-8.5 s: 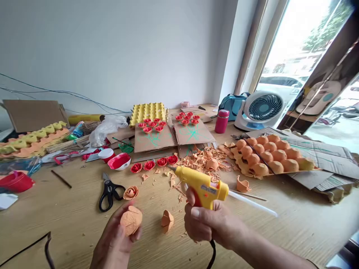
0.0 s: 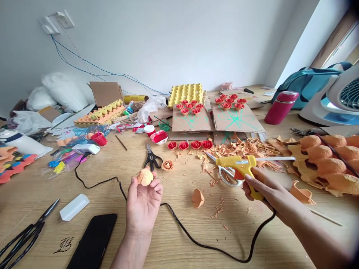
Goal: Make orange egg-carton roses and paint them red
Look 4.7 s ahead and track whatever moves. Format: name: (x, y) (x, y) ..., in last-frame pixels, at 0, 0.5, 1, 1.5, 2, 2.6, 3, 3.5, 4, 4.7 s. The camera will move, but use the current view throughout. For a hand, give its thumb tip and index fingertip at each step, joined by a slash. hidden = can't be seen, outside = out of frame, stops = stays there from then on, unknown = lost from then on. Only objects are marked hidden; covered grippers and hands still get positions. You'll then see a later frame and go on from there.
yellow hot glue gun: (240, 167) (231, 168) (229, 170) stops
orange egg-carton rose: (145, 177) (169, 181) (191, 196) (207, 207) (222, 194) (231, 191) (237, 189) (231, 192) (223, 199) (216, 204)
orange egg-carton petal cup: (197, 198) (197, 198) (197, 198) (197, 198) (197, 198) (197, 198) (197, 198) (200, 206) (200, 207) (202, 211)
left hand: (136, 173)/(145, 169) (169, 181)/(169, 172) (195, 200)/(191, 182) (205, 214)/(210, 193) (180, 190)/(184, 194) (184, 202)/(193, 197) (198, 205)/(193, 185) (204, 216)/(205, 195) (208, 219)/(210, 192) (215, 228)/(212, 198)
right hand: (243, 174)/(244, 184) (235, 175)/(239, 179) (237, 174)/(241, 175) (212, 215)/(200, 202) (226, 202)/(219, 188) unknown

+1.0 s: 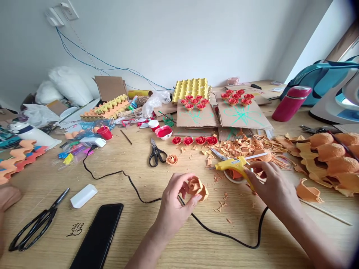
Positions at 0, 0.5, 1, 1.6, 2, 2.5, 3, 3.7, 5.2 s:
orange egg-carton rose: (196, 189) (212, 200) (227, 188) (236, 185) (243, 184) (236, 187) (229, 193) (221, 198) (214, 205)
orange egg-carton petal cup: (201, 192) (201, 192) (201, 192) (201, 192) (201, 192) (205, 199) (206, 200) (207, 203) hidden
left hand: (200, 193)/(196, 176) (210, 207)/(215, 187) (185, 183)/(189, 187) (188, 195)/(197, 190) (202, 198)/(197, 179) (208, 209)/(209, 189) (212, 212)/(215, 186) (219, 220)/(216, 192) (219, 222)/(218, 192)
right hand: (242, 169)/(246, 171) (216, 208)/(204, 195) (231, 196)/(225, 182) unknown

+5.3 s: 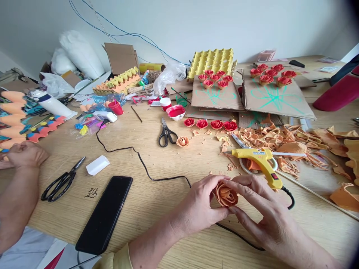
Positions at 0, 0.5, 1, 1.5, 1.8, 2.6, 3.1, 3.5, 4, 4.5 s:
orange egg-carton rose: (227, 194) (226, 194) (226, 195) (225, 193) (220, 190) (222, 193) (219, 191) (222, 190) (215, 187) (213, 186)
left hand: (229, 211)/(232, 182) (231, 210)/(234, 184) (235, 214)/(233, 185) (236, 213)/(234, 186) (240, 206)/(230, 182) (241, 202)/(237, 189) (230, 197)/(229, 184) unknown
right hand: (232, 204)/(223, 182) (232, 203)/(222, 181) (233, 198)/(224, 189) (232, 200)/(225, 187) (236, 193)/(230, 182) (232, 195)/(226, 194) (228, 195)/(223, 196) (226, 196)/(226, 191) (240, 190)/(238, 186) (240, 190)/(238, 185)

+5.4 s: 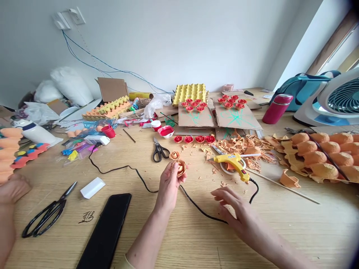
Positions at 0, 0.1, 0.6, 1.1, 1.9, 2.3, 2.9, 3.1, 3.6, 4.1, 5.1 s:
orange egg-carton rose: (180, 169) (182, 169) (190, 173) (193, 171) (206, 179) (201, 176) (196, 173) (197, 176) (197, 179) (194, 180) (179, 179)
left hand: (181, 161)/(184, 166) (183, 162)/(186, 167) (187, 165)/(192, 165) (204, 180)/(195, 165) (217, 191)/(208, 169) (210, 185)/(202, 169) (204, 181)/(197, 168) (202, 182)/(198, 169) (198, 185)/(198, 171) (198, 189)/(196, 171) (179, 183)/(181, 171)
right hand: (221, 201)/(213, 196) (218, 197)/(209, 192) (218, 189)/(212, 188) (224, 189)/(219, 189) (207, 194)/(193, 180) (201, 189)/(194, 187) (280, 163)/(278, 171) (269, 157)/(264, 157) (244, 167)/(241, 170) (242, 177)/(239, 180) (234, 170)/(236, 164)

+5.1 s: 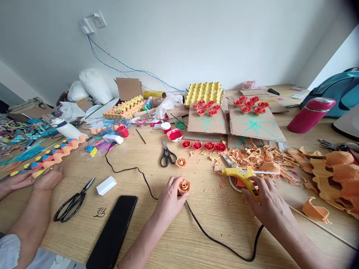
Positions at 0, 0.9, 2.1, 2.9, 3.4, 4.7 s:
yellow hot glue gun: (241, 176) (243, 174) (186, 171) (175, 169) (164, 169) (166, 169)
orange egg-carton rose: (183, 187) (189, 176) hidden (190, 175) stops
long wooden skewer: (311, 221) (311, 221) (311, 221) (302, 234) (245, 219) (219, 192)
left hand: (183, 192)/(186, 180) (188, 182)/(191, 172) (195, 187)/(198, 186) (181, 184)/(187, 181) (172, 183)/(178, 181) (172, 184)/(181, 180)
right hand: (243, 188)/(247, 180) (251, 187)/(255, 181) (278, 215)/(270, 210) (336, 264)/(337, 265) (264, 244)/(262, 246) (223, 204)/(223, 214)

